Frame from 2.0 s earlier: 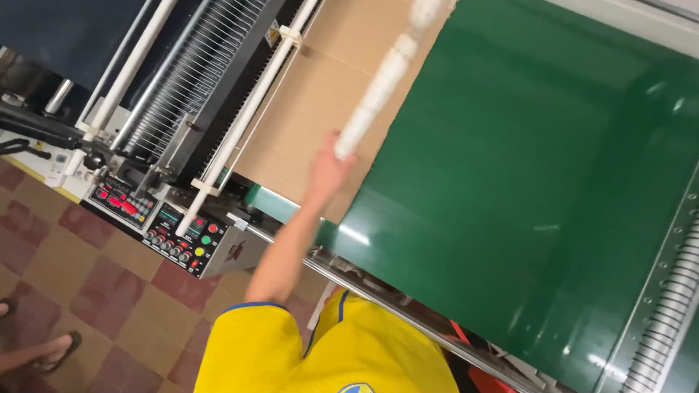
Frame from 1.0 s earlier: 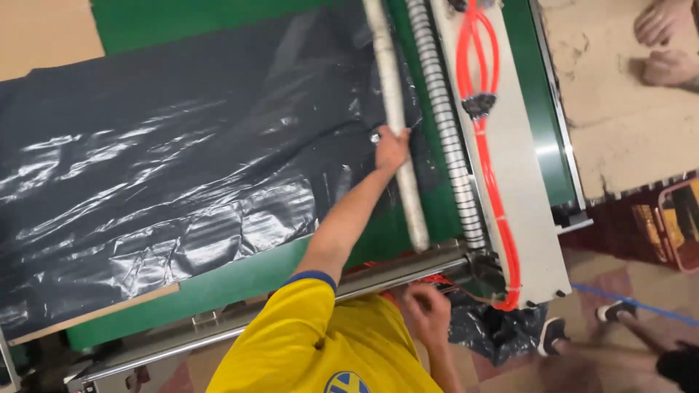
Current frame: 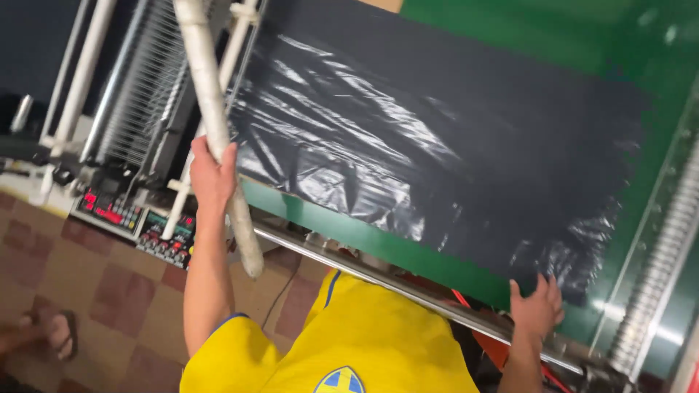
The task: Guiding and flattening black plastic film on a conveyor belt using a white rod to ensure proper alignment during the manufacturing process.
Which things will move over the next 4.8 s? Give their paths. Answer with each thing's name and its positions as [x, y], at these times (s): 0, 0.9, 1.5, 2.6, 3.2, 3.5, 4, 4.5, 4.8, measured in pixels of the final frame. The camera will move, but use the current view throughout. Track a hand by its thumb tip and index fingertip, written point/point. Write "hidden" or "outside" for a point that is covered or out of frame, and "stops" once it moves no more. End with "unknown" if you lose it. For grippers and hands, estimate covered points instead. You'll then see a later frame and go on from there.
long white rod: [213, 115] [224, 71] [591, 178] [216, 76] [573, 161] [480, 113] [189, 102] [381, 68] [589, 182]
black plastic film sheets: [431, 153] [431, 153] [386, 127] [435, 149] [397, 128] [414, 133] [426, 152] [418, 141] [406, 139]
left hand: [233, 146]/[214, 142] [236, 95]/[215, 88] [569, 210]/[557, 202] [238, 101]/[218, 102] [558, 193]/[542, 191] [476, 137]/[462, 133] [213, 133]/[196, 134] [387, 103]/[371, 105] [584, 199]/[563, 199]
right hand: [515, 281]/[541, 275] [506, 299]/[507, 297] [499, 294]/[501, 291] [503, 277]/[508, 272] [500, 289]/[499, 288] [512, 273]/[537, 264] [499, 269]/[511, 263] [491, 291]/[491, 289] [506, 307]/[506, 304]

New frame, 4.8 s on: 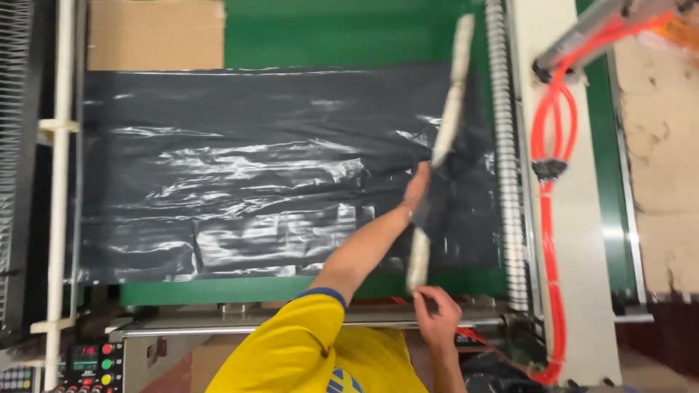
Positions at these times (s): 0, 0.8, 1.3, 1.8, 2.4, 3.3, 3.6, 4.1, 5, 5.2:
long white rod: [441, 151] [59, 215] [190, 146] [440, 138] [25, 211] [413, 144] [408, 143] [56, 186] [403, 150] [425, 130]
black plastic film sheets: [284, 172] [319, 178] [294, 177] [276, 173] [308, 183] [294, 175] [304, 187] [304, 187] [263, 174] [261, 178]
left hand: [443, 167]/[431, 173] [93, 233]/[73, 240] [213, 173]/[196, 171] [440, 162]/[425, 160] [68, 242]/[41, 249] [394, 170]/[395, 171] [410, 165]/[391, 159] [93, 217]/[71, 223] [405, 160]/[395, 158] [428, 153]/[413, 150]
right hand: [417, 292]/[417, 289] [425, 258]/[441, 246] [340, 271]/[340, 265] [398, 277]/[399, 276] [394, 256]/[399, 246] [400, 293]/[399, 284] [415, 272]/[420, 262] [422, 258]/[430, 250] [403, 293]/[405, 286] [401, 278]/[402, 277]

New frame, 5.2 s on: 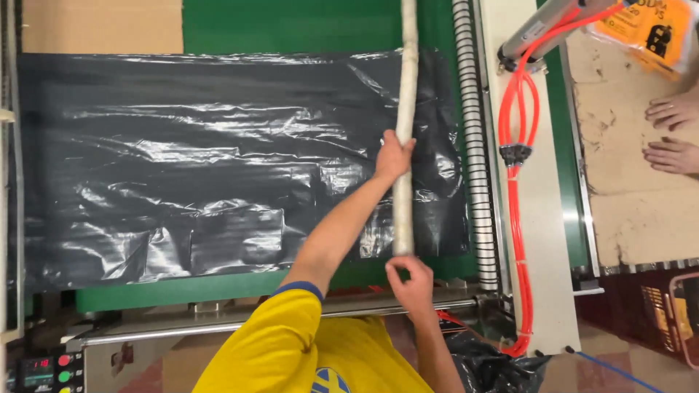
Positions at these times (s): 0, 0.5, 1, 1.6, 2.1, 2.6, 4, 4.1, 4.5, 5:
long white rod: [405, 118] [85, 165] [6, 168] [403, 128] [214, 127] outside [42, 192] outside [58, 151] [427, 139]
black plastic film sheets: [242, 166] [262, 177] [262, 177] [255, 160] [259, 184] [259, 184] [259, 184] [259, 184] [259, 184] [253, 167]
left hand: [410, 140]/[394, 138] [116, 194]/[93, 194] [45, 193]/[17, 200] [405, 156]/[396, 149] [228, 157]/[207, 150] outside [78, 218]/[51, 217] [24, 246]/outside [98, 176]/[71, 176] [427, 163]/[411, 157]
right hand: [388, 263]/[389, 261] [396, 250]/[404, 240] [334, 279]/[334, 269] [395, 288]/[394, 285] [387, 248]/[402, 234] [334, 256]/[335, 239] [389, 236]/[404, 228] [387, 228]/[402, 222] [336, 242]/[341, 228] [381, 273]/[382, 270]

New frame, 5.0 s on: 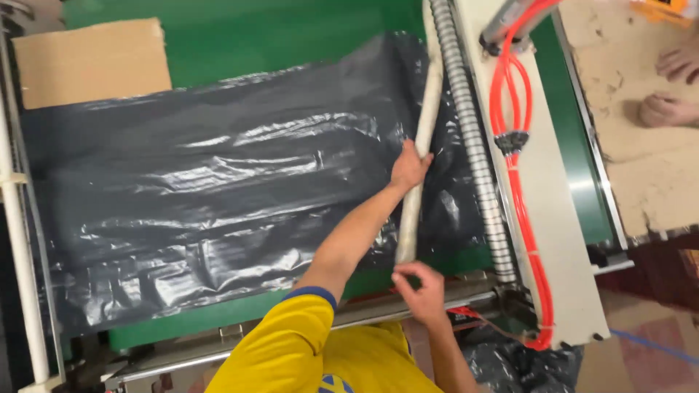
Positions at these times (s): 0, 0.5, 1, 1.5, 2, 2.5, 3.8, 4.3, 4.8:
long white rod: [425, 129] [171, 171] [7, 249] [346, 160] [249, 169] [95, 271] [359, 131] [244, 170] outside
black plastic film sheets: [257, 186] [623, 136] stops
black plastic film sheets: hidden hidden hidden hidden hidden hidden [213, 191] [242, 190] [250, 204]
left hand: [428, 153]/[411, 150] [195, 205]/[172, 202] [55, 269]/[20, 276] [349, 192]/[335, 193] [263, 202]/[251, 203] [133, 291]/[111, 293] [374, 168]/[361, 167] [263, 201]/[240, 194] [42, 363]/[5, 383]
right hand: [396, 273]/[396, 269] [412, 252]/[424, 232] [319, 291]/[317, 274] [340, 308]/[337, 293] [346, 291]/[346, 276] [317, 283]/[315, 262] [355, 288]/[354, 286] [397, 253]/[409, 229] [348, 257]/[349, 244]

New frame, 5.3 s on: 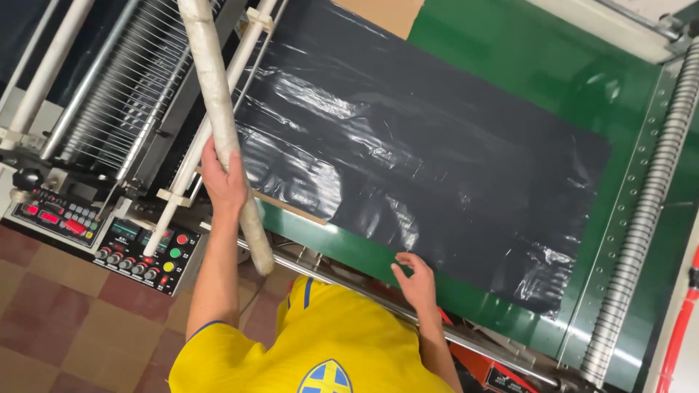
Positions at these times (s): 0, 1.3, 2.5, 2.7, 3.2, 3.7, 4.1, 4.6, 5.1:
long white rod: [220, 115] [533, 184] [391, 102] [484, 204] [485, 163] [226, 110] [373, 108] [558, 210] [327, 118]
black plastic film sheets: [415, 164] [457, 165] [409, 161] [401, 146] [434, 173] [434, 173] [411, 163] [379, 148] [406, 174]
left hand: [236, 150]/[215, 134] [526, 201]/[517, 190] [387, 142]/[376, 131] [500, 203]/[503, 190] [466, 199]/[456, 181] [241, 148]/[220, 135] [366, 145]/[356, 137] [545, 236]/[532, 226] [328, 158]/[315, 142]
right hand: [393, 267]/[397, 257] [516, 303]/[519, 299] [446, 293]/[447, 287] [464, 320]/[467, 314] [493, 291]/[512, 278] [463, 279]/[472, 268] [451, 282]/[452, 273] [495, 325]/[493, 320] [456, 279]/[453, 275]

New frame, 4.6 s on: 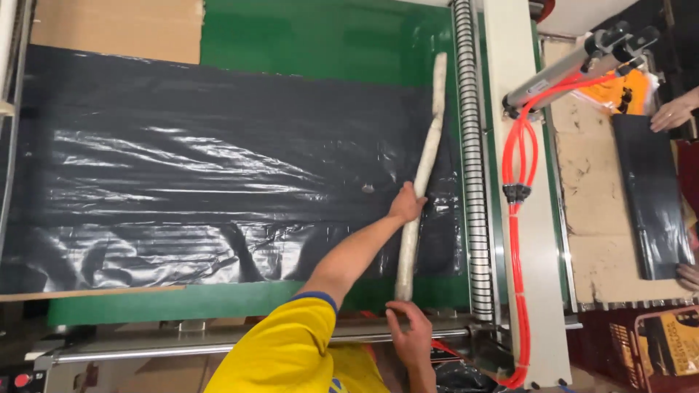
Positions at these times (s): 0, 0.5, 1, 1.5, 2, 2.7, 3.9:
long white rod: [425, 169] [130, 181] [31, 201] [411, 184] [292, 165] [11, 205] [80, 226]
black plastic film sheets: [235, 180] [263, 197] [263, 197] [233, 178] [202, 247] stops
left hand: [424, 197]/[411, 193] [152, 222]/[132, 211] [65, 230]/[41, 231] [411, 209]/[396, 202] [303, 201]/[290, 190] [46, 236]/[21, 239] [105, 260]/[82, 247]
right hand: [390, 311]/[388, 307] [333, 286]/[332, 283] [270, 323]/[268, 316] [365, 341]/[363, 338] [380, 281]/[398, 262] [348, 289]/[354, 281] [381, 294]/[402, 285]

